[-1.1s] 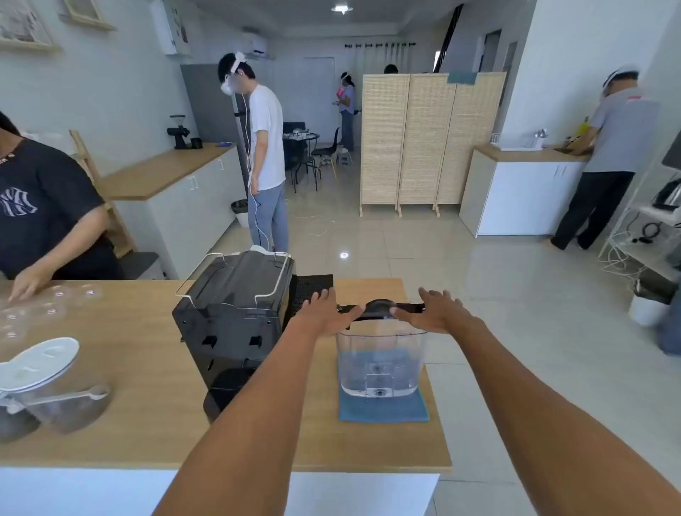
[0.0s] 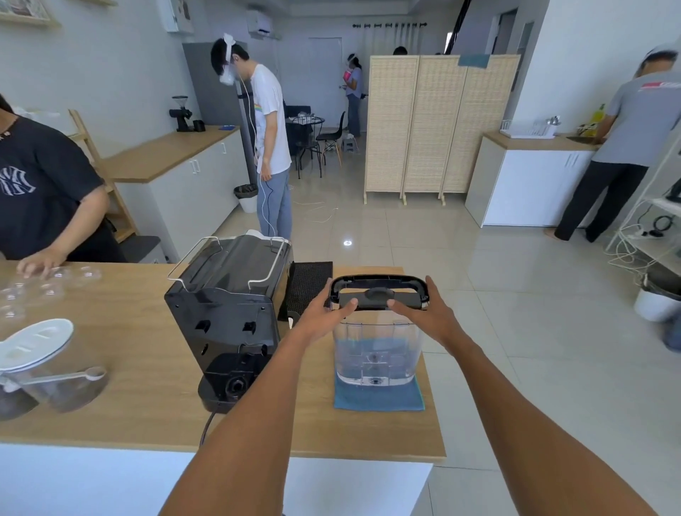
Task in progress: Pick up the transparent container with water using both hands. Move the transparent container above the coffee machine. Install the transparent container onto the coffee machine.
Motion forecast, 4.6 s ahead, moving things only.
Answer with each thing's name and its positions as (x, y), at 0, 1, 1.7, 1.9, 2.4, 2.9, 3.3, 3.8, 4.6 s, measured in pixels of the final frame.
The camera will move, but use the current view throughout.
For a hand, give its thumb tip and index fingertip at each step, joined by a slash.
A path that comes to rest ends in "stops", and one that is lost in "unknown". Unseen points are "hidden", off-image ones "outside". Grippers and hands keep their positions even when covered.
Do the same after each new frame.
transparent water container with black lid and handle: (377, 337) (379, 343) (379, 342) (379, 340) (379, 341) (381, 342) (380, 341) (368, 327) (203, 336)
left hand: (360, 300)/(330, 279) (349, 307)/(339, 279) (346, 290)/(339, 285) (347, 287)/(340, 285) (354, 292)/(334, 272) (364, 317)/(340, 287) (373, 337)/(350, 293) (353, 321)/(332, 279) (195, 328)/(166, 275)
right hand: (389, 301)/(427, 278) (398, 313)/(430, 273) (412, 295)/(436, 276) (414, 288)/(436, 276) (411, 290)/(436, 274) (406, 319)/(428, 288) (394, 335)/(418, 294) (382, 325)/(404, 279) (209, 327)/(251, 275)

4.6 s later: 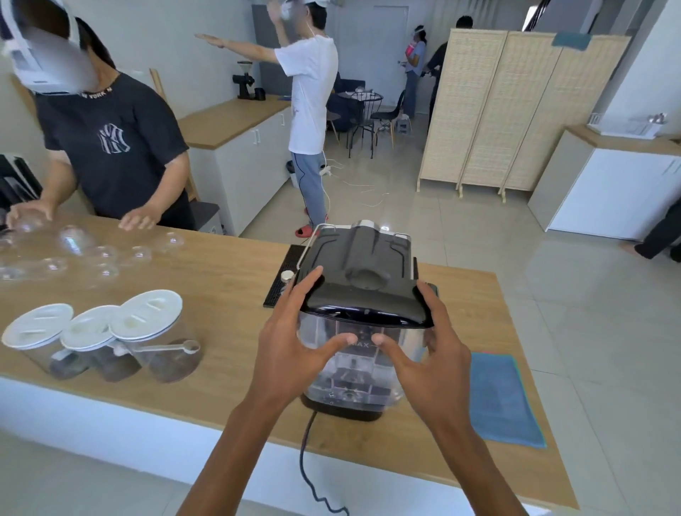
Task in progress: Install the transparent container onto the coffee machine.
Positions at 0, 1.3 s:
transparent water container with black lid and handle: (359, 344) (338, 346)
left hand: (357, 335)/(318, 267) (331, 343)/(312, 290)
right hand: (374, 337)/(417, 280) (354, 345)/(400, 307)

